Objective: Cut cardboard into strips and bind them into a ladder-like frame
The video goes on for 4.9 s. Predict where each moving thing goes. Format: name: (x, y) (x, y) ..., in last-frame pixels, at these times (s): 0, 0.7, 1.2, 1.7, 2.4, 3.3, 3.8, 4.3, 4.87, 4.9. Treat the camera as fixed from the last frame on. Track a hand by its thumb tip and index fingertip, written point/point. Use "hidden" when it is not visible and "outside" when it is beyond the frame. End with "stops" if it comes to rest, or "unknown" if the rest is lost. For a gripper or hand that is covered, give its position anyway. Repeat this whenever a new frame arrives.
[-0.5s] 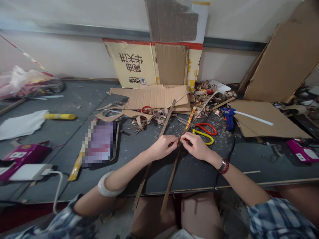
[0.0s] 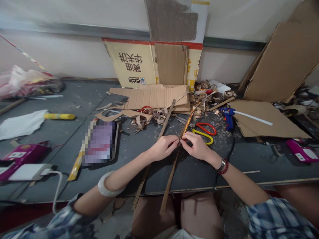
thin corrugated cardboard strip: (192, 114) (192, 115) (192, 115) (192, 115) (192, 116) (191, 117) (191, 119) stops
left hand: (179, 141)/(177, 148) (178, 142)/(177, 148) (180, 141)/(179, 145) (179, 140)/(180, 144) (180, 141)/(184, 141) stops
right hand: (182, 141)/(182, 144) (184, 142)/(182, 143) (183, 141)/(180, 143) (185, 140)/(181, 141) (185, 139)/(182, 139) (185, 139)/(181, 138) (186, 138)/(181, 137) (187, 135)/(184, 136) stops

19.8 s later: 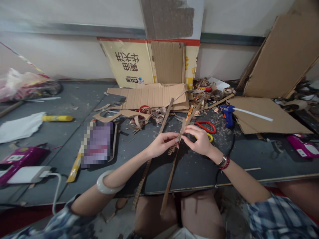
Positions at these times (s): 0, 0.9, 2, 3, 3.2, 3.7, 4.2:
right hand: (184, 137)/(182, 134) (185, 136)/(183, 136) (185, 136)/(182, 138) (183, 141)/(179, 141) (181, 143)/(178, 143) (180, 141)/(178, 142) (181, 140)/(178, 141)

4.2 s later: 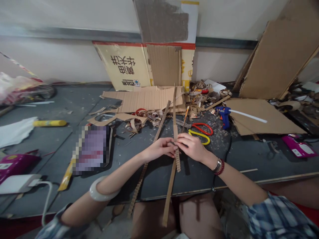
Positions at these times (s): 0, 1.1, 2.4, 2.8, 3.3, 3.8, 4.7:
left hand: (178, 147)/(180, 146) (179, 147)/(182, 144) (178, 145)/(180, 144) (177, 145)/(181, 143) (178, 146)/(181, 145) (178, 146)/(181, 141) (176, 145)/(177, 138)
right hand: (178, 143)/(175, 144) (180, 138)/(179, 141) (180, 141)/(176, 140) (180, 140)/(176, 140) (181, 138)/(178, 138) (182, 137)/(178, 137) (180, 140)/(178, 138)

